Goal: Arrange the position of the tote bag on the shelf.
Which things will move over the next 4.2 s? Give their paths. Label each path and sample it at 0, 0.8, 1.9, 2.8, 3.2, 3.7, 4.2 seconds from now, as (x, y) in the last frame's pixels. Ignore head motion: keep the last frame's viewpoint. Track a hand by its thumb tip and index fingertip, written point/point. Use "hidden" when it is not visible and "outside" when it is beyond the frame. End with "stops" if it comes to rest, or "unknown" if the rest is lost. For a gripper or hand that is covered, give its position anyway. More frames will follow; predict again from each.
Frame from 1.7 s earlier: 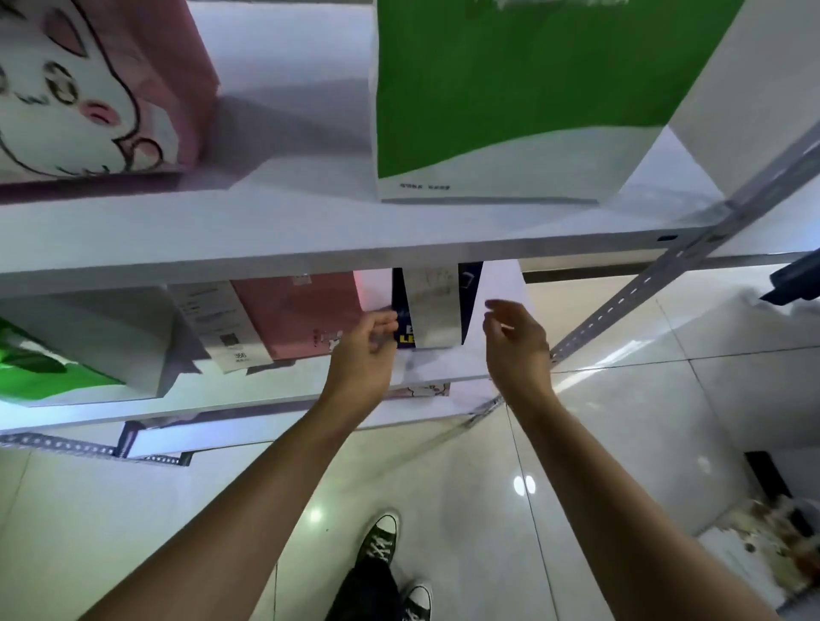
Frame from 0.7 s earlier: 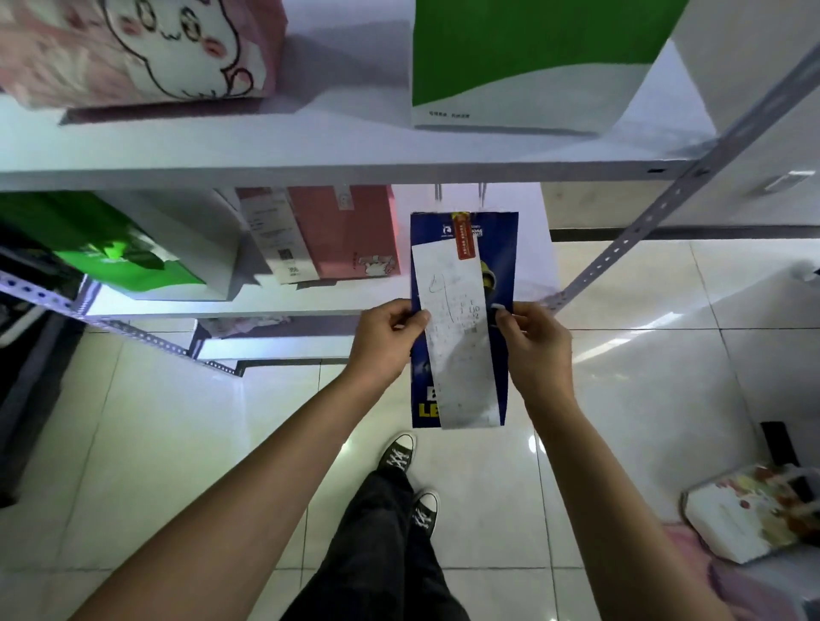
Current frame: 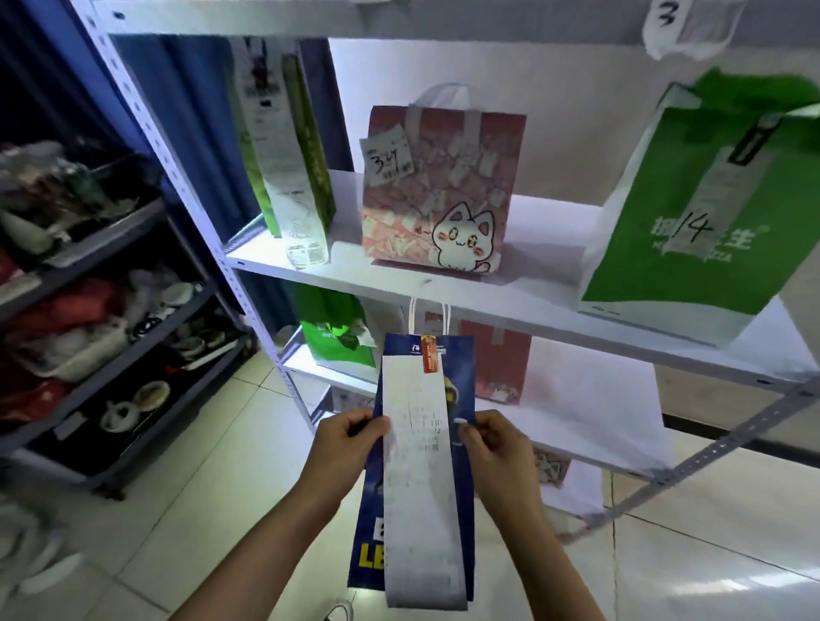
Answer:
blue paper bag with long receipt: (418, 467) (222, 317) (188, 265) (229, 247) (279, 175) (311, 163) (320, 164)
narrow light green bag with long receipt: (282, 154) (282, 154) (278, 161) (284, 282) (306, 310) (318, 302) (309, 277)
left hand: (380, 417)/(394, 423) (175, 292)/(178, 306) (138, 244)/(152, 256) (176, 213)/(187, 231) (226, 158)/(235, 165) (264, 158)/(270, 154) (275, 166)/(281, 155)
right hand: (456, 420)/(452, 435) (257, 274)/(250, 286) (297, 164)/(295, 164) (320, 271)/(312, 272) (342, 302)/(336, 304) (353, 296)/(347, 298) (339, 272)/(336, 271)

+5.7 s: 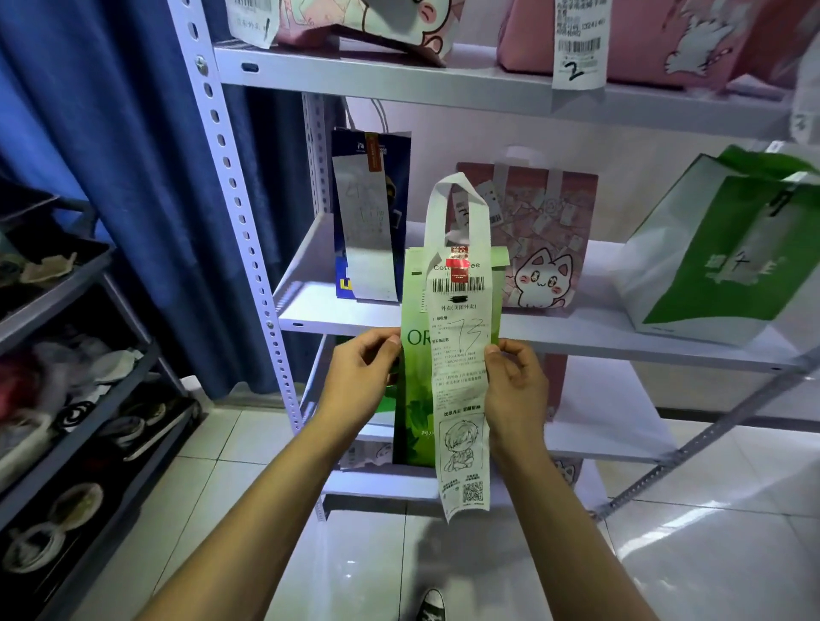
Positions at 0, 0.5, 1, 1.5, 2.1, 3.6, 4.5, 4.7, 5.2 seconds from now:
narrow light green bag with long receipt: (451, 359) (542, 455) (650, 490) (655, 426) (640, 391) (666, 401) (675, 395) stops
left hand: (395, 337)/(414, 335) (531, 445)/(516, 431) (622, 469)/(617, 454) (624, 430)/(633, 416) (617, 413)/(622, 391) (645, 424)/(651, 406) (644, 351)/(652, 339) (609, 329)/(624, 314) (497, 271)/(493, 250)
right hand: (490, 347)/(489, 351) (596, 443)/(588, 445) (685, 476)/(680, 477) (682, 413)/(679, 412) (671, 396)/(663, 389) (695, 416)/(688, 406) (664, 345)/(653, 333) (626, 320)/(616, 310) (573, 282)/(568, 271)

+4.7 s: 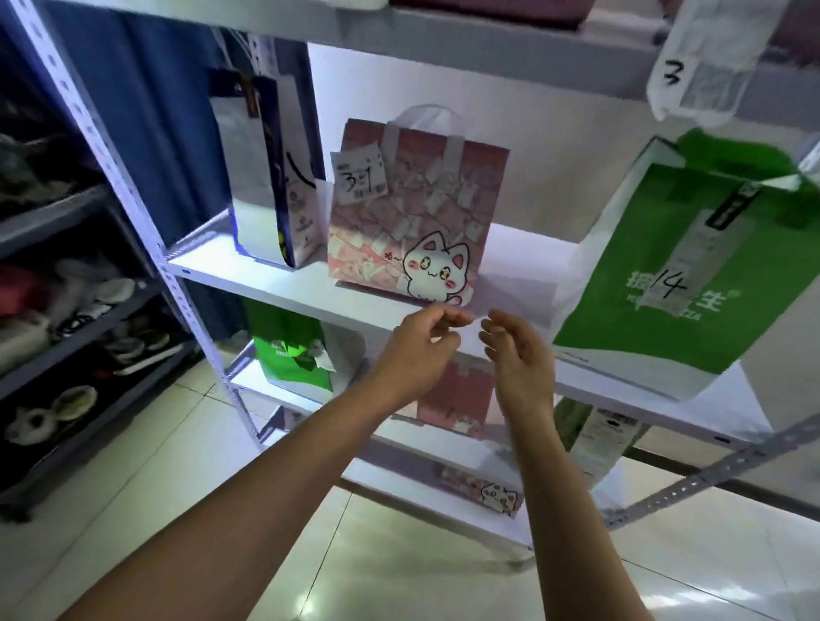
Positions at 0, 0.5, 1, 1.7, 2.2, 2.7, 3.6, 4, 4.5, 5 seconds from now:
pink cat tote bag labeled 3-4: (414, 215) (449, 226) (460, 230) (470, 234) (445, 240) (418, 255) (412, 272) (473, 303) (618, 358) (690, 360)
green pizza tote bag labeled 14: (679, 275) (679, 275) (679, 275) (679, 275) (679, 275) (687, 275) (579, 216) (591, 189) stops
left hand: (449, 332)/(470, 318) (339, 242)/(346, 218) (348, 237)/(348, 213) (372, 229)/(371, 221) (361, 226)/(367, 233) (335, 243)/(339, 250) (323, 256)/(333, 264) (376, 271)/(387, 278) (510, 312)/(521, 317) (546, 273)/(553, 265)
right hand: (494, 328)/(485, 314) (437, 272)/(440, 258) (437, 276)/(471, 262) (464, 275)/(492, 259) (624, 316)/(641, 303) (688, 342)/(730, 332) (591, 286)/(603, 279) (598, 330)/(554, 324) (720, 387)/(706, 397) (814, 398)/(799, 413)

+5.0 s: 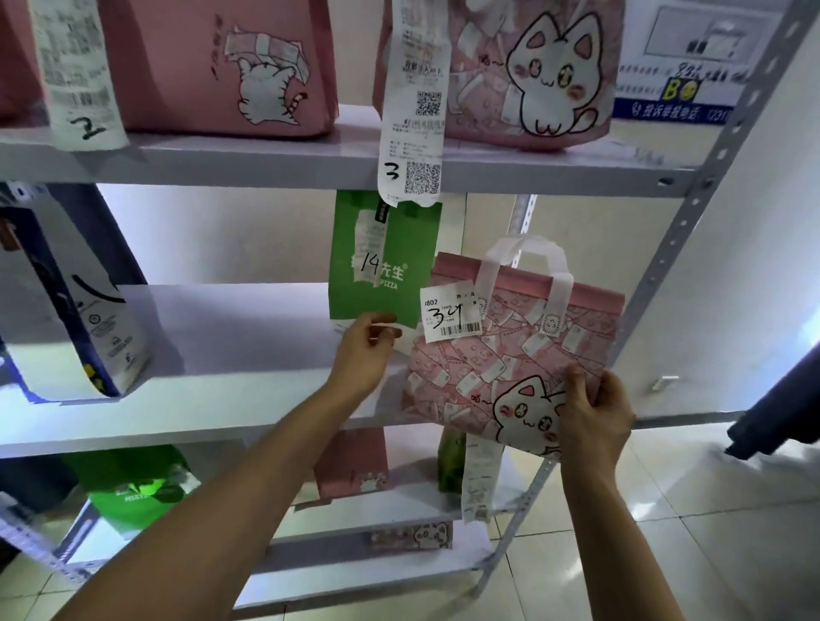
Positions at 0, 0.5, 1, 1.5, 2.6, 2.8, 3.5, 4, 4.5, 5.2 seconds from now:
pink cat tote bag labeled 3-4: (512, 356) (537, 368) (522, 346) (469, 310) (453, 307) (454, 303) (458, 303) (458, 303) (458, 303) hidden
green pizza tote bag labeled 14: (388, 260) (382, 272) (348, 274) (254, 295) (249, 296) (249, 293) (254, 296) (254, 296) (254, 296) hidden
left hand: (381, 324)/(385, 315) (331, 278)/(325, 254) (290, 284)/(295, 281) (184, 322)/(193, 313) (201, 334)/(175, 314) (198, 353)/(176, 335) (240, 469)/(249, 459) (165, 541)/(181, 530) (125, 572)/(139, 559) (116, 515)/(108, 491)
right hand: (577, 364)/(574, 377) (572, 364)/(573, 364) (543, 342)/(544, 346) (498, 308)/(498, 303) (482, 336)/(490, 337) (484, 342)/(500, 338) (423, 413)/(426, 391) (278, 506)/(276, 486) (221, 558)/(216, 535) (191, 489)/(185, 484)

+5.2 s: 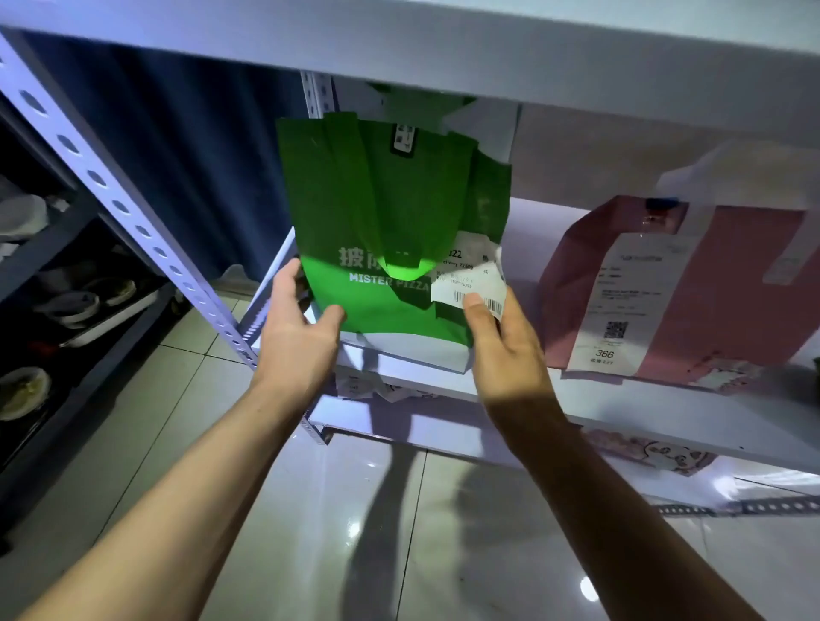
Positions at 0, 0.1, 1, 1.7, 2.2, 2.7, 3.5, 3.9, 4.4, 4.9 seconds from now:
open green Mister Pizza tote bag: (395, 237) (388, 244) (344, 528) (491, 519) (520, 428) (521, 407) (503, 432) stops
pink cat tote bag labeled 046: (378, 387) (378, 387) (378, 387) (378, 387) (378, 387) (378, 387) (378, 387) (388, 381) (395, 366) (400, 376)
left hand: (333, 303)/(321, 260) (320, 293)/(327, 273) outside (425, 555)/(438, 560) (468, 421)/(476, 427) (466, 404)/(473, 399) (411, 423)/(417, 416) (337, 399)/(334, 387) (340, 384)/(345, 376) (353, 387)/(358, 390)
right hand: (471, 296)/(457, 283) (471, 299)/(458, 292) (461, 613)/(440, 598) (534, 557)/(522, 548) (557, 434)/(545, 427) (554, 420)/(553, 411) (456, 440)/(446, 443) (411, 409)/(425, 415) (425, 385)/(443, 365) (442, 371)/(460, 356)

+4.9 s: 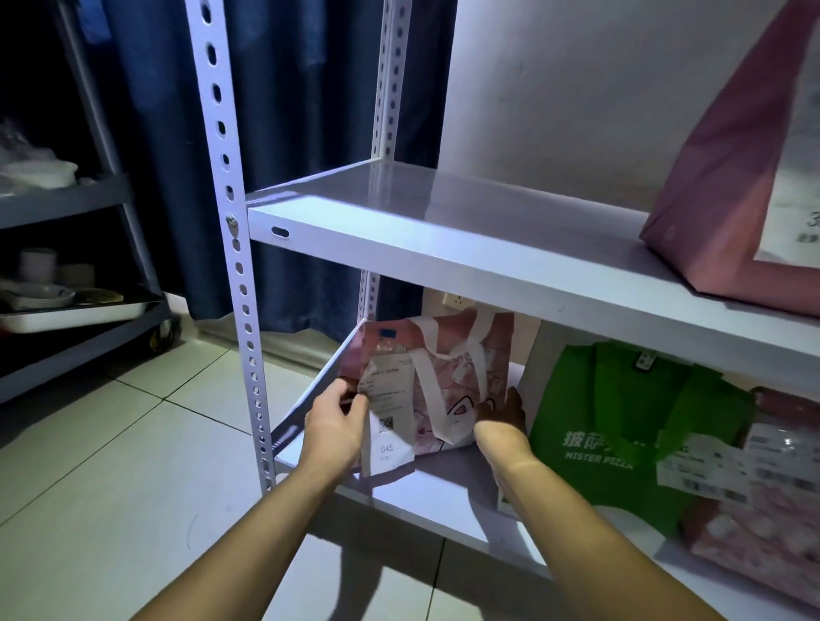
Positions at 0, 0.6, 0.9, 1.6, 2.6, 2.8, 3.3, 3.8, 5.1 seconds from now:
pink cat tote bag labeled 046: (429, 391) (358, 470) (341, 434) (497, 129) (440, 134) stops
plain pink tote bag labeled 366: (743, 179) (743, 179) (743, 179) (743, 179) (743, 179) (743, 179) (743, 179) (743, 179) outside
left hand: (360, 391)/(367, 395) (228, 475)/(245, 481) (152, 406)/(179, 391) (312, 28)/outside (373, 197)/(326, 132) (363, 198)/(318, 130) (367, 179)/(349, 134) (789, 192)/(724, 159) outside
right hand: (488, 396)/(511, 386) (468, 448)/(456, 448) (490, 370)/(467, 366) outside (540, 203)/(538, 199) (544, 208)/(540, 209) (598, 200)/(589, 187) outside outside

